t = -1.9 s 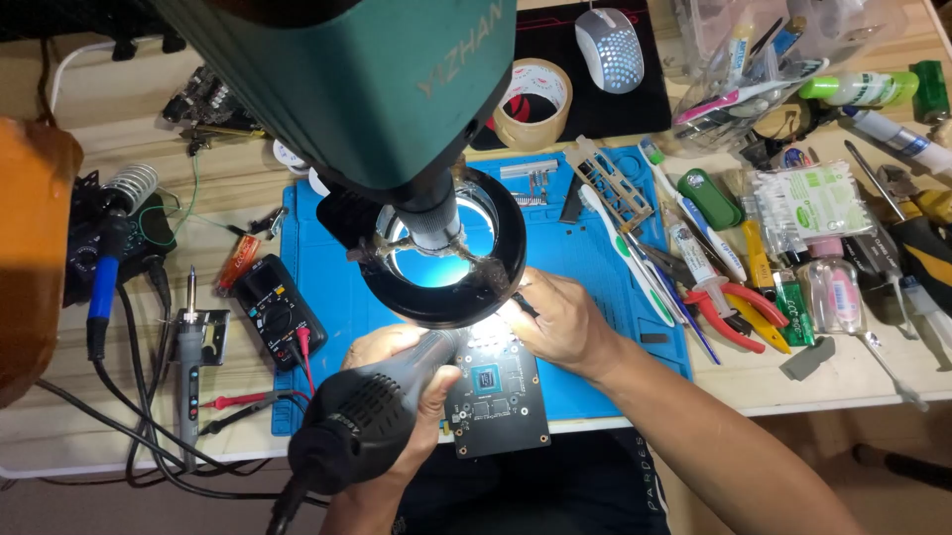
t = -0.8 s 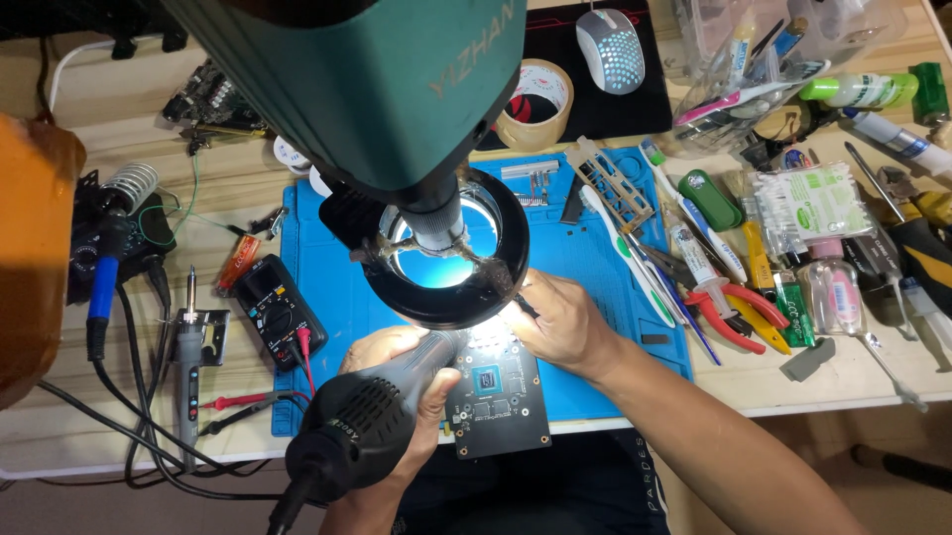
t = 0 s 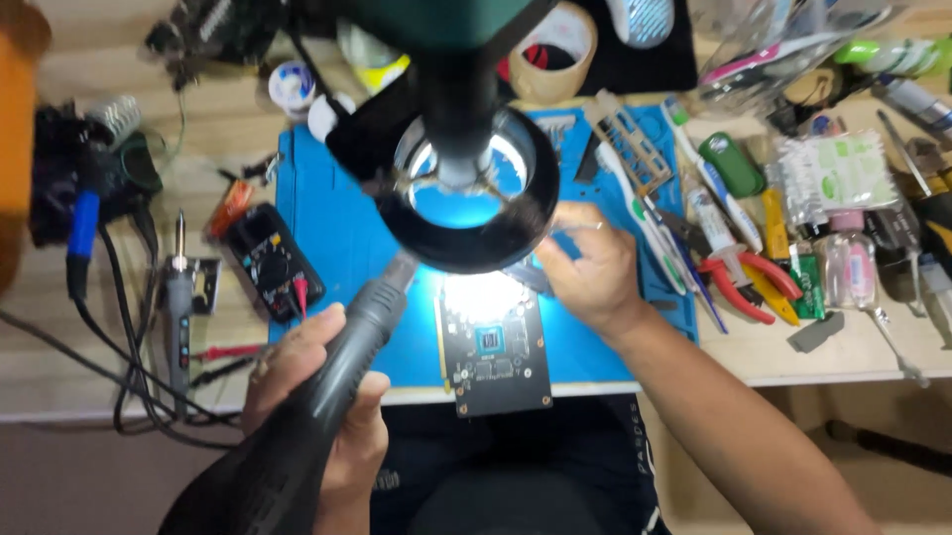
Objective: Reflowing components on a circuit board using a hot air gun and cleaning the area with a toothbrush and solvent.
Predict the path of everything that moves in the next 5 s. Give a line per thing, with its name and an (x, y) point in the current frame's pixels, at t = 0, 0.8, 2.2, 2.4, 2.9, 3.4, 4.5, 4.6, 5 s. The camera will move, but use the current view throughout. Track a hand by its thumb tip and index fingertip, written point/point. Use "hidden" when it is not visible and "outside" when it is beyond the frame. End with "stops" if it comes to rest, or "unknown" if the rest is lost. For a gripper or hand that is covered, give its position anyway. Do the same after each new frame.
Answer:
black hot air gun: (305, 416) (264, 427) (274, 378) (288, 371) (307, 371) (326, 376) (318, 401) (318, 400) (328, 389)
metal tweezers: (573, 227) (582, 241) (577, 240) (564, 244) (561, 245) (565, 249) hidden hidden hidden
left hand: (381, 383)/(315, 352) (363, 409)/(318, 344) (330, 362)/(311, 316) (349, 355)/(324, 310) (370, 350)/(341, 310) (391, 355)/(358, 319) (401, 388)/(360, 339) (400, 388)/(359, 338) (395, 375)/(362, 333)
right hand: (539, 232)/(544, 213) (537, 248)/(549, 235) (539, 247)/(541, 229) (535, 252)/(533, 237) (529, 252)/(525, 242) (534, 258)/(528, 246) (525, 258)/(532, 252) (525, 260)/(530, 250) (525, 265)/(528, 244)

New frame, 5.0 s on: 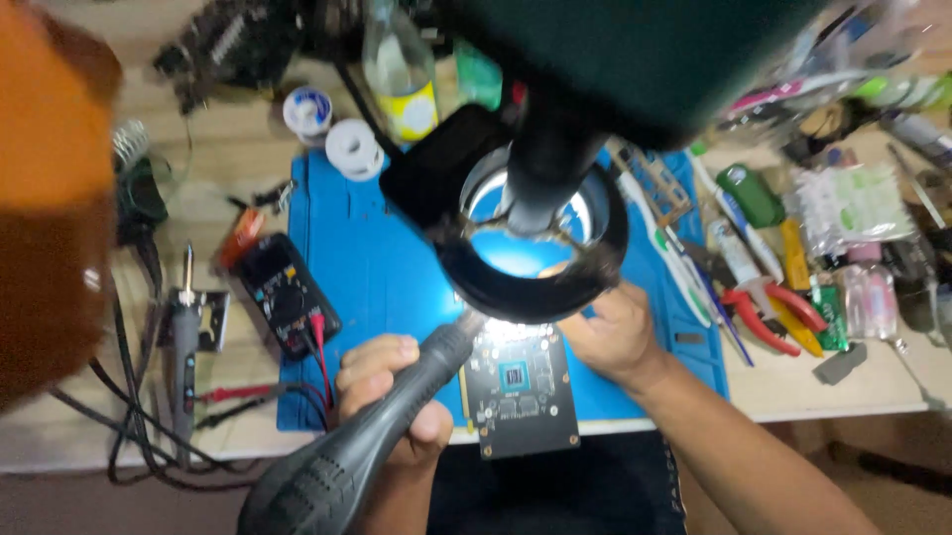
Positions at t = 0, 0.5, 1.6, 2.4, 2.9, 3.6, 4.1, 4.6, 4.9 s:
black hot air gun: (357, 438) (363, 435) (363, 433) (361, 436) (361, 433) (362, 433) (388, 450) (374, 426) (374, 400)
left hand: (430, 421)/(391, 375) (428, 419)/(392, 373) (430, 418)/(392, 372) (432, 418)/(393, 372) (431, 417)/(393, 372) (432, 416)/(393, 374) (461, 428)/(420, 384) (478, 403)/(428, 348) (477, 383)/(432, 333)
right hand: (547, 296)/(550, 276) (548, 292)/(552, 303) (552, 292)/(559, 311) (554, 292)/(557, 306) (555, 292)/(559, 310) (551, 292)/(559, 311) (550, 288)/(570, 313) (547, 291)/(543, 282) (546, 292)/(544, 284)

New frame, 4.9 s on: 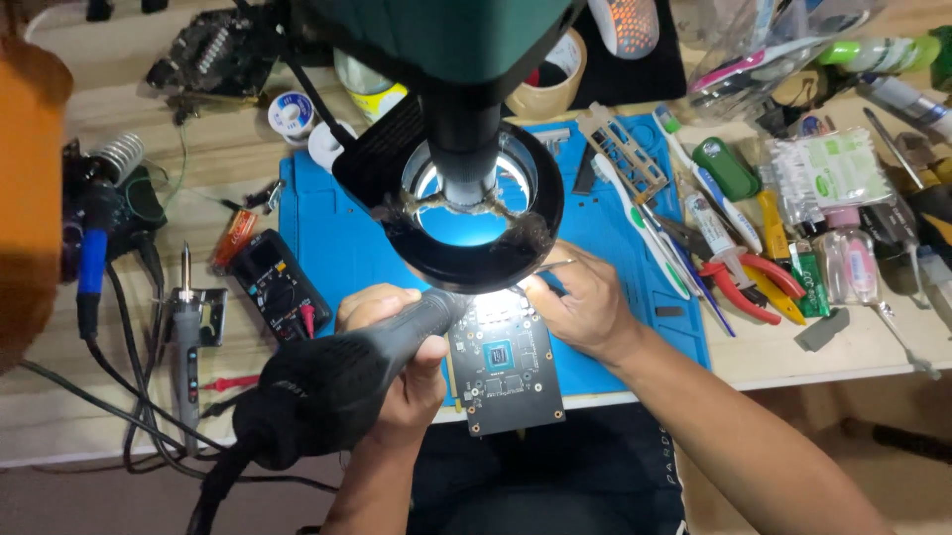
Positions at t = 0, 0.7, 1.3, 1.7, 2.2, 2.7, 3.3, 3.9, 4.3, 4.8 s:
black hot air gun: (350, 372) (355, 363) (366, 362) (370, 364) (374, 368) (375, 371) (379, 378) (386, 381) stops
left hand: (445, 351)/(405, 309) (444, 343)/(414, 299) (448, 346)/(416, 300) (454, 348)/(418, 298) (458, 348)/(423, 301) (458, 347)/(421, 302) (465, 355)/(424, 305) stops

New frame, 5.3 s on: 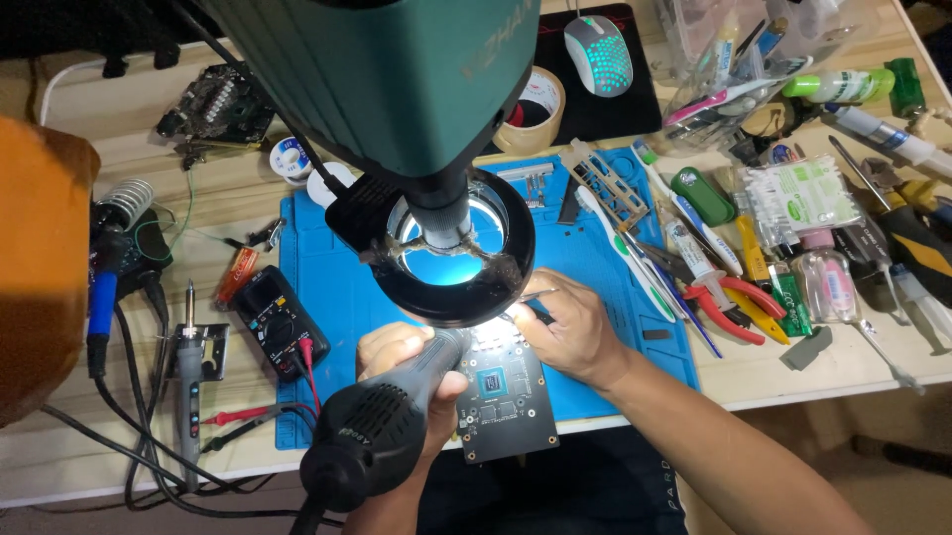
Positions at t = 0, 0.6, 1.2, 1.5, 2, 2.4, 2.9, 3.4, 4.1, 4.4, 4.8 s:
black hot air gun: (382, 416) (380, 415) (384, 419) (386, 419) (388, 419) (387, 418) (384, 419) (345, 430) (278, 416) stops
left hand: (459, 383)/(421, 341) (459, 384)/(421, 340) (463, 383)/(422, 343) (465, 383)/(423, 344) (465, 384)/(424, 343) (466, 383)/(425, 344) (463, 383)/(423, 346) (425, 390)/(381, 350) (348, 376)/(294, 348) stops

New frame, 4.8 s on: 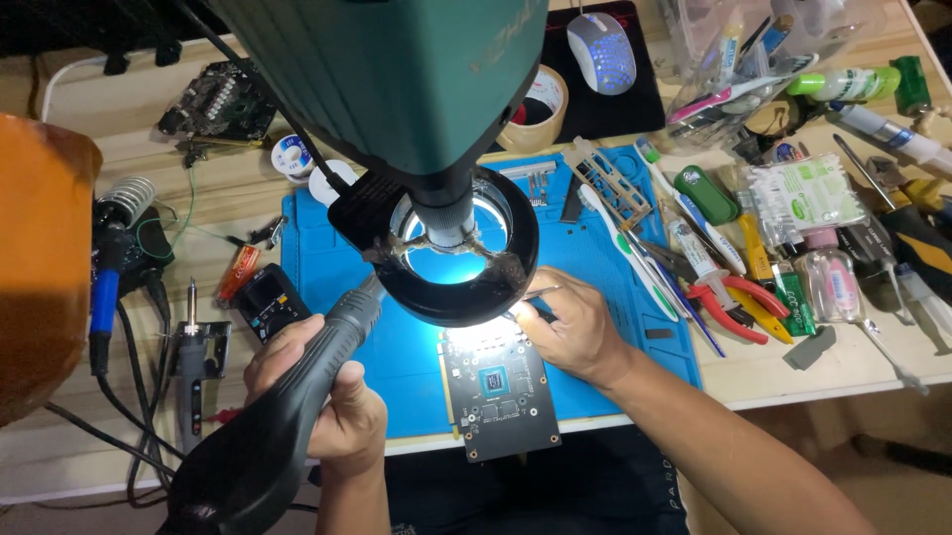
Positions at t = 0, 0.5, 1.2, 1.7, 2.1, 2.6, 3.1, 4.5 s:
black hot air gun: (280, 413) (283, 412) (283, 414) (282, 414) (283, 414) (283, 414) (283, 414) (198, 472)
metal tweezers: (540, 306) (540, 306) (540, 307) (540, 306) (541, 306) (540, 306) (540, 306) (563, 286)
left hand: (353, 371)/(300, 346) (355, 370)/(303, 345) (353, 370)/(304, 345) (354, 371)/(304, 346) (354, 370)/(306, 345) (352, 370)/(304, 345) (352, 370)/(304, 345) (265, 435)/(223, 392)
right hand: (518, 299)/(510, 290) (519, 299)/(510, 289) (519, 299)/(512, 291) (519, 298)/(512, 291) (519, 300)/(512, 292) (519, 299)/(514, 293) (520, 298)/(511, 289) (531, 292)/(537, 274)

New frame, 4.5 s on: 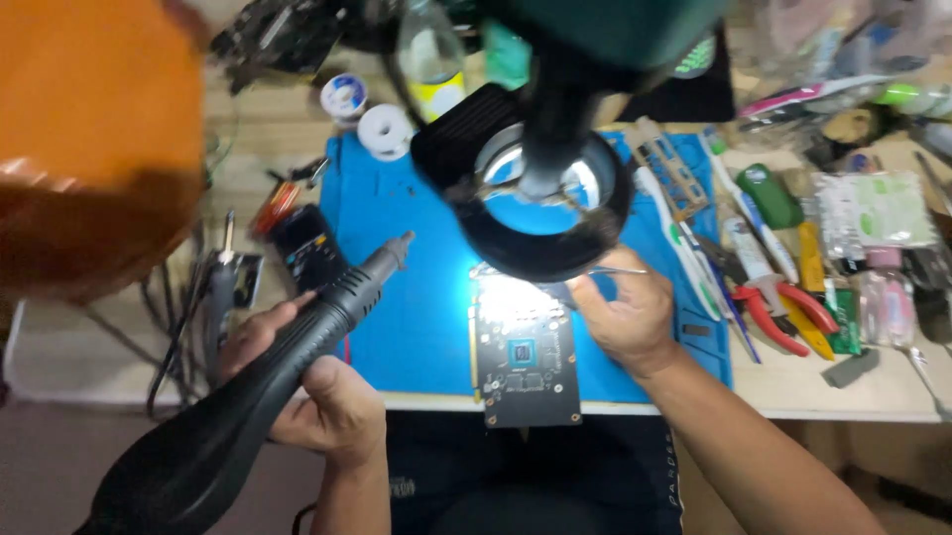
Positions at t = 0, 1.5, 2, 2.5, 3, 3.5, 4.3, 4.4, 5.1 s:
black hot air gun: (245, 398) (41, 217) (59, 207) (76, 201) (85, 180) (89, 191) hidden hidden hidden
metal tweezers: (610, 270) (574, 289) (561, 291) (565, 297) (492, 321) (383, 267) (378, 237) stops
left hand: (317, 372)/(273, 323) outside/(7, 213) (7, 248)/(79, 220) (70, 235)/(118, 222) (125, 224)/(79, 195) (137, 229)/(108, 217) unknown
right hand: (575, 272)/(584, 255) (568, 302)/(572, 291) (561, 305)/(560, 293) (563, 308)/(563, 298) (515, 336)/(497, 333) (403, 314)/(380, 279) (607, 364)/(604, 340) (654, 342)/(656, 323) (722, 318)/(726, 331)

